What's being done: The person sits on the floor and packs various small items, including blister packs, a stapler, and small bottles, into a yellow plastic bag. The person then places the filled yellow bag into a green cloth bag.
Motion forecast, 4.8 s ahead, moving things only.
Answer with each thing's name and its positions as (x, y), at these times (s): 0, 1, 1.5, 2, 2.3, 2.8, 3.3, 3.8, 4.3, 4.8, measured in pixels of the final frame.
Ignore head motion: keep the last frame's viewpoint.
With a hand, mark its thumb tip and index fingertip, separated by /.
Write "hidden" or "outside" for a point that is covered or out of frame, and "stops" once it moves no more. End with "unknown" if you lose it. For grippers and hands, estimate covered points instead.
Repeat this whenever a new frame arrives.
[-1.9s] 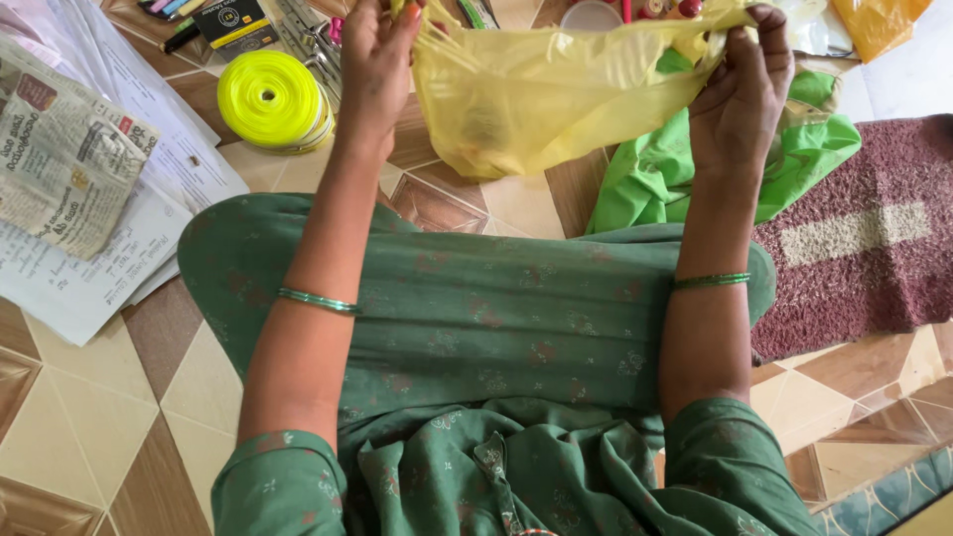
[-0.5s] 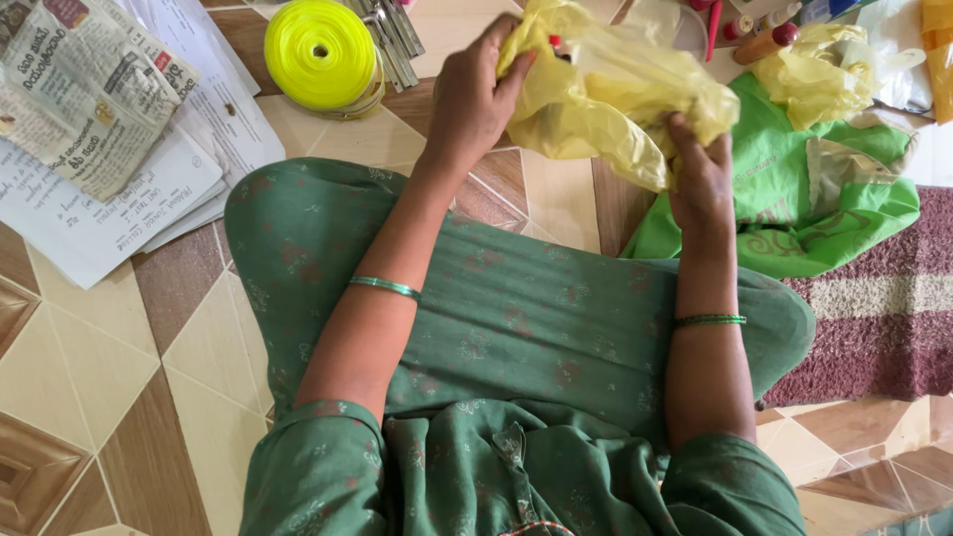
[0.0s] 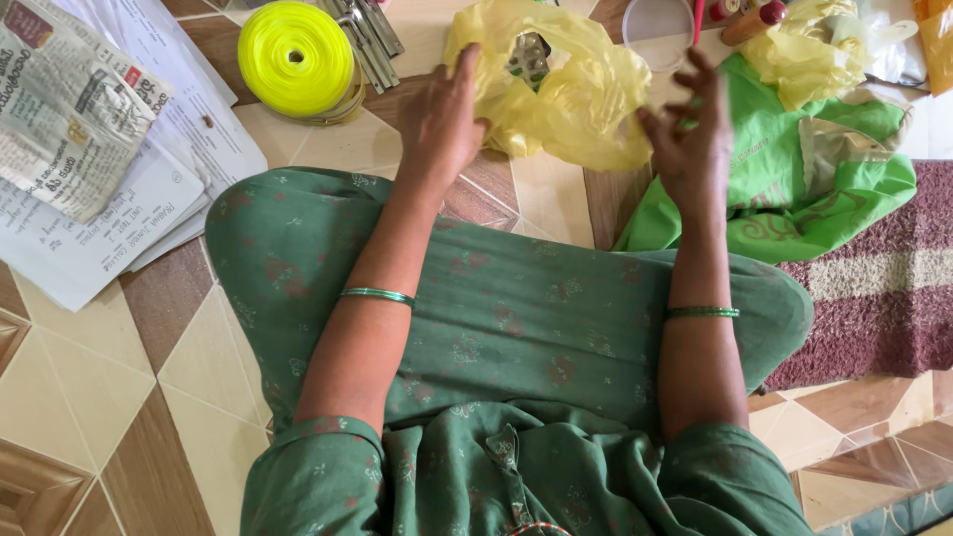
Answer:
yellow plastic bag: (548, 86) (522, 97) (512, 104) (520, 116) (526, 106) (560, 123) stops
small metal bolt catches: hidden hidden hidden hidden hidden hidden hidden (434, 52) (542, 48) (616, 121)
left hand: (478, 124)/(467, 45) (489, 151)/(465, 127) (496, 151)/(437, 81) (504, 182)/(450, 97) (511, 172)/(489, 86) (520, 49)/(503, 15) (464, 6)/outside (472, 17)/(462, 4) (515, 47)/(515, 27) (607, 119)/(614, 103)
right hand: (637, 115)/(686, 59) (568, 126)/(607, 68) (550, 168)/(554, 143) (584, 121)/(599, 112) (606, 130)/(610, 115) (525, 40)/(519, 26) (453, 49)/(451, 41) (459, 48)/(459, 38) (558, 51)/(543, 30) (625, 131)/(615, 113)

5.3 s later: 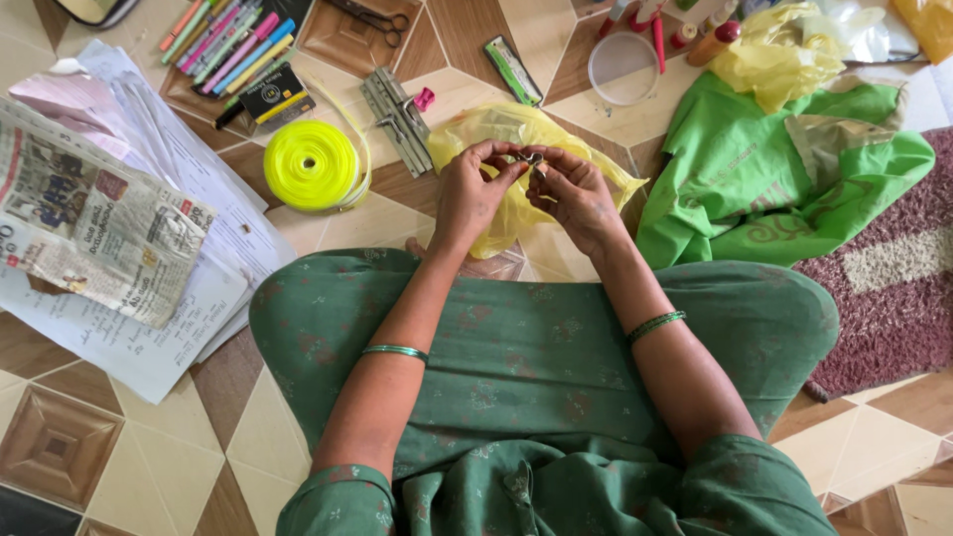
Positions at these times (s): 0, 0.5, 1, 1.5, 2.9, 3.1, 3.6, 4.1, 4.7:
yellow plastic bag: (514, 171) (514, 171) (487, 160) (501, 175) (525, 189) (531, 187) (529, 189) (524, 187) (519, 168)
small metal bolt catches: (535, 164) (527, 168) (512, 184) (497, 184) hidden hidden hidden hidden hidden
left hand: (521, 166)/(516, 154) (523, 169)/(526, 148) (476, 182)/(482, 166) (481, 197)/(487, 182) (522, 164)/(548, 131) (504, 170)/(542, 136) (513, 171)/(522, 144) (498, 179)/(504, 162) (499, 187)/(503, 189)
right hand: (542, 166)/(531, 155) (536, 169)/(536, 154) (516, 188)/(514, 175) (511, 190)/(512, 178) (539, 163)/(543, 149) (546, 162)/(550, 145) (540, 160)/(543, 155) (534, 166)/(535, 157) (537, 162)/(536, 144)

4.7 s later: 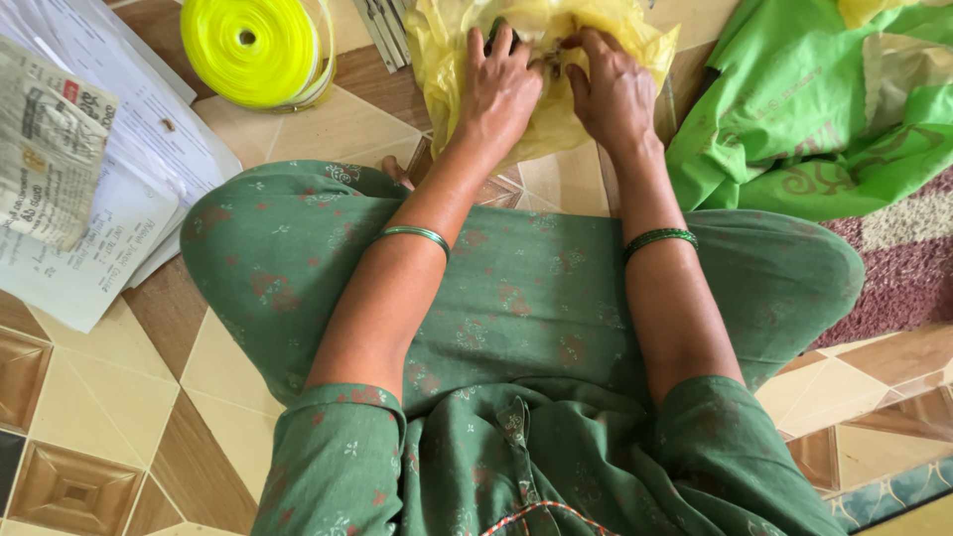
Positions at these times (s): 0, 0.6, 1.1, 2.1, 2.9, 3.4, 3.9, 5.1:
yellow plastic bag: (543, 71) (517, 61) (512, 60) (502, 56) (502, 56) (502, 56) (494, 47) (521, 42)
metal door bolt: (383, 33) (383, 33) outside (561, 82) (522, 84) (516, 66) (595, 29) (529, 71)
left hand: (513, 94)/(519, 98) (391, 0)/outside (384, 39)/(354, 15) (541, 102)/(529, 63) (539, 72)/(537, 37) (525, 61)/(529, 53) (532, 128)/(528, 60) (514, 133)/(516, 103)
right hand: (570, 66)/(573, 41) (537, 86)/(529, 73) (524, 72)/(517, 61) (572, 93)/(569, 49) (560, 80)/(539, 69) (547, 74)/(533, 57) (602, 50)/(616, 12) (538, 115)/(559, 49)

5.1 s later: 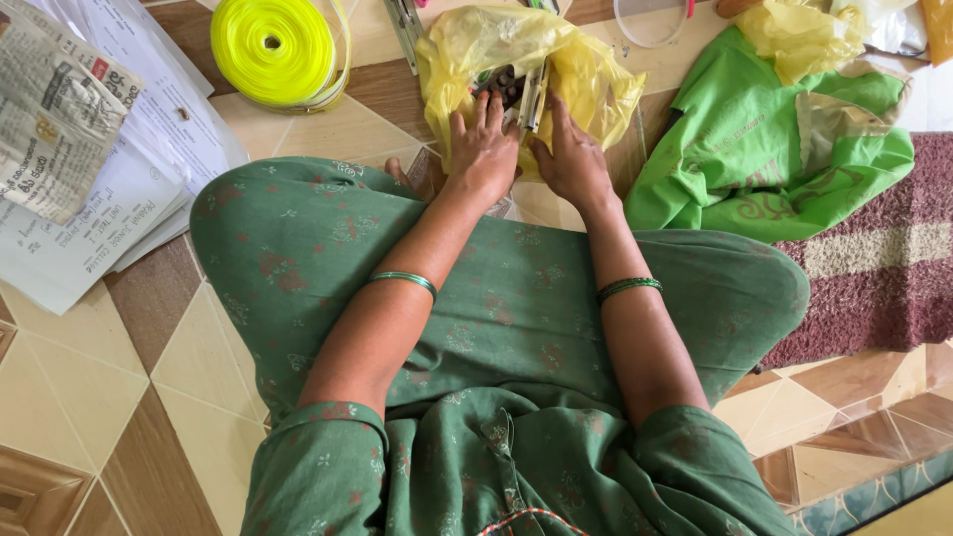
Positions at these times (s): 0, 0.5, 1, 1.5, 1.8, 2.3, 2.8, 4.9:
yellow plastic bag: (524, 77) (531, 81) (531, 87) (541, 76) (547, 83) (544, 95) (537, 90) (516, 100)
metal door bolt: (530, 101) (539, 104) (539, 104) (542, 95) (544, 89) (547, 78) (541, 85) (512, 105)
left hand: (510, 157)/(514, 131) (532, 141)/(543, 136) (518, 169)/(511, 175) (551, 110)/(549, 89) (533, 118)/(545, 82) (514, 92)/(525, 73) (502, 105)/(505, 91) unknown
right hand: (534, 142)/(557, 87) (576, 108)/(576, 86) (568, 110)/(599, 65) (569, 118)/(568, 87) (572, 118)/(577, 79) (568, 117)/(600, 73) (571, 114)/(604, 75) (538, 104)/(531, 96)

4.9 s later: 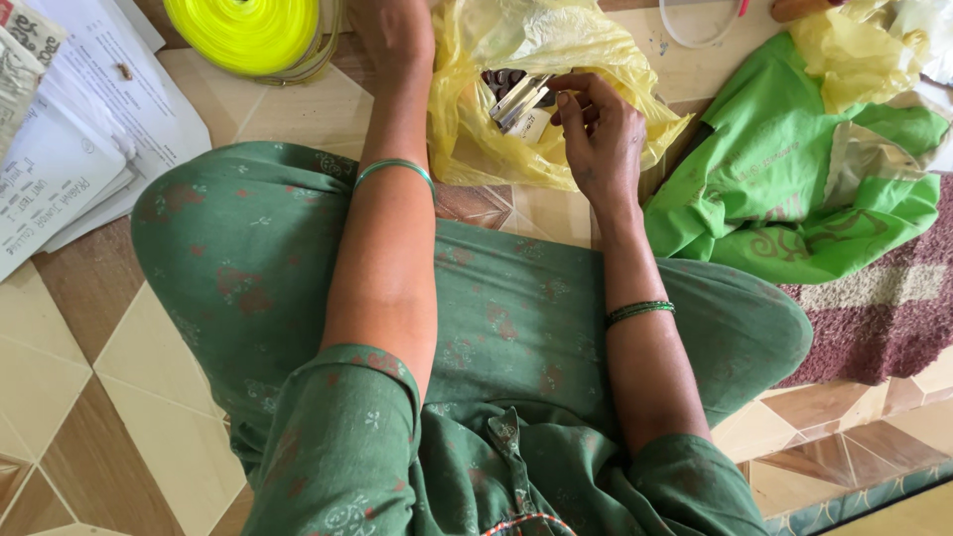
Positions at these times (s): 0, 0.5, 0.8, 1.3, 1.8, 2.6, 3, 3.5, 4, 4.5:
yellow plastic bag: (539, 89) (545, 89) (547, 90) (588, 93) (588, 93) (588, 93) (561, 72) (573, 70) (569, 80) (561, 103)
metal door bolt: hidden hidden hidden (591, 19) (562, 32) (571, 75) (641, 104) (561, 112) (550, 107) (541, 124)
right hand: (563, 96)/(555, 85) (568, 95)/(559, 83) (577, 99)/(567, 88) (583, 111)/(580, 70) (590, 96)/(573, 63) (562, 120)/(540, 98) (644, 104)/(639, 86) (569, 119)/(564, 77) (534, 141)/(554, 78) (524, 162)/(533, 121)

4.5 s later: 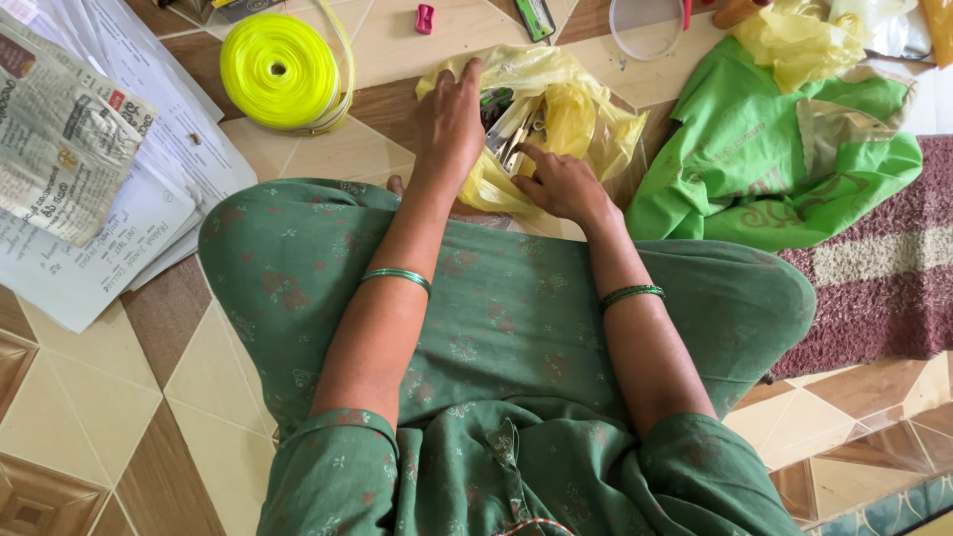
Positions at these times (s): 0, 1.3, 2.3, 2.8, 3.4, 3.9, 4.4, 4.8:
yellow plastic bag: (539, 127) (516, 124) (550, 117) (536, 118) (542, 123) (546, 126) stops
left hand: (458, 115)/(468, 64) (467, 130)/(486, 94) (477, 120)/(488, 72) (479, 140)/(492, 102) (485, 154)/(505, 109) (480, 168)/(509, 120) (470, 100)/(503, 71) (512, 107)/(485, 57)
right hand: (515, 179)/(519, 146) (553, 135)/(559, 101) (656, 93)/(684, 59) (534, 137)/(528, 98) (533, 144)/(538, 102) (535, 148)/(535, 117) (607, 99)/(617, 72) (627, 109)/(643, 78)

